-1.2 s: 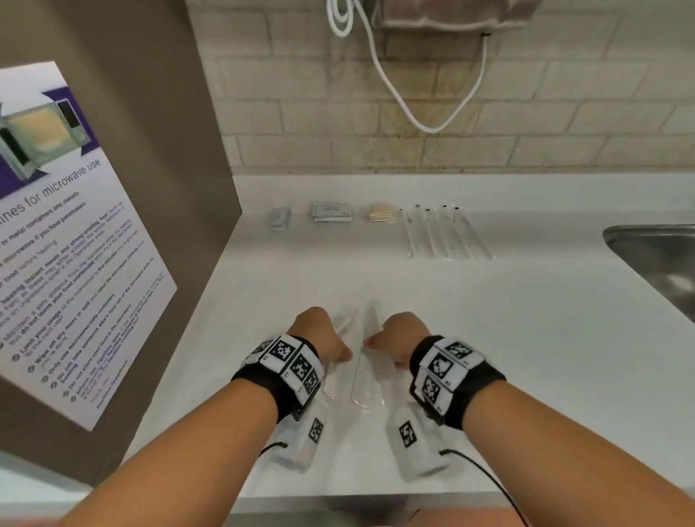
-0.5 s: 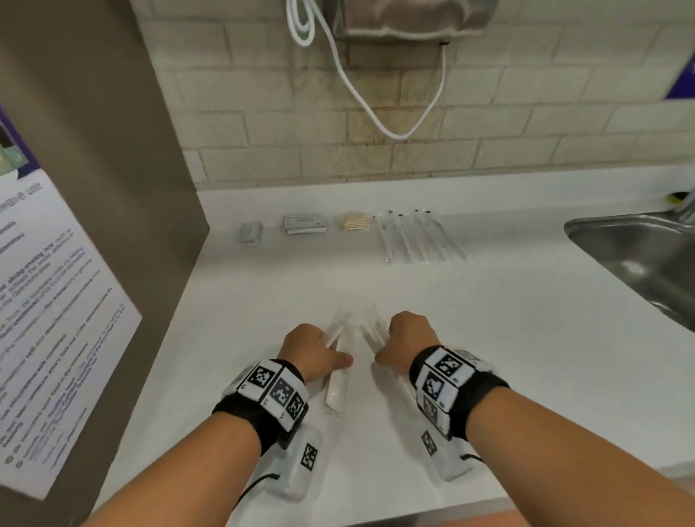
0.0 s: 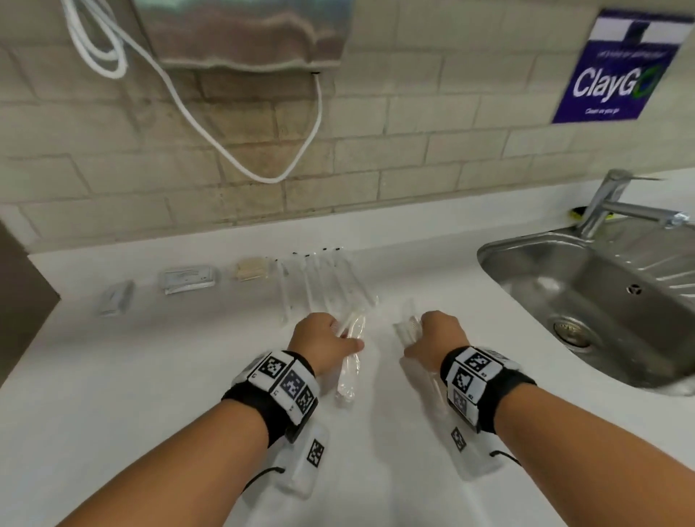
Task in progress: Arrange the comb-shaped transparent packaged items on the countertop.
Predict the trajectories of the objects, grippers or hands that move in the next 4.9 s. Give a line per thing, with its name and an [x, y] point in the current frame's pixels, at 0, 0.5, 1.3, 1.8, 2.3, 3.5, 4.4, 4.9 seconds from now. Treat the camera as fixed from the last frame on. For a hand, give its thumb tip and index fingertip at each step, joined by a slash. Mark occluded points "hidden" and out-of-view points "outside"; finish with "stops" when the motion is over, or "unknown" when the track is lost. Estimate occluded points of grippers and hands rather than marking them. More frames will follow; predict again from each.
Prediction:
clear-wrapped white comb packets: [351, 356] [398, 268] [380, 268] [392, 262] [399, 257] [411, 256] stops
clear-wrapped white comb packets: [414, 343] [422, 253] [399, 262] [420, 249] hidden [448, 240] [446, 257] [439, 257]
left hand: [363, 343]/[343, 342] [400, 254]/[380, 253] [383, 265]/[362, 263] [398, 232]/[385, 244] [396, 238]/[397, 242] [437, 272]/[425, 266] [440, 270]/[437, 262] [438, 272]/[431, 268]
right hand: [409, 350]/[424, 339] [412, 251]/[424, 243] [395, 263]/[402, 250] [409, 246]/[422, 238] [428, 248]/[432, 241] [449, 237]/[450, 234] [457, 265]/[452, 269] [452, 267]/[447, 270]

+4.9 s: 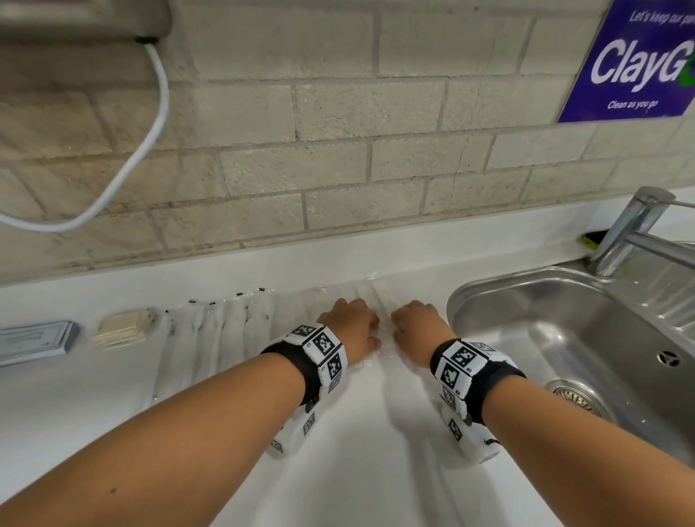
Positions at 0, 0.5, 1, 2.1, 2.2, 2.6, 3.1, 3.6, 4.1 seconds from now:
clear-wrapped white comb packets: [345, 313] [326, 318] [289, 325] [310, 322] [310, 322] [309, 319] stops
clear-wrapped white comb packets: [388, 313] [368, 313] [347, 314] [358, 318] [362, 317] [355, 317] [351, 316] stops
left hand: [381, 339]/[377, 327] [351, 319]/[349, 299] [304, 358]/[295, 339] [328, 332]/[329, 309] [351, 338]/[350, 315] [349, 355]/[338, 336] [344, 353]/[334, 330] stops
right hand: [404, 329]/[397, 332] [369, 321]/[363, 304] [321, 345]/[317, 322] [362, 318]/[353, 302] [375, 321]/[366, 302] [365, 338]/[359, 325] [358, 337]/[348, 320] [355, 336]/[346, 326] [354, 337]/[346, 330]

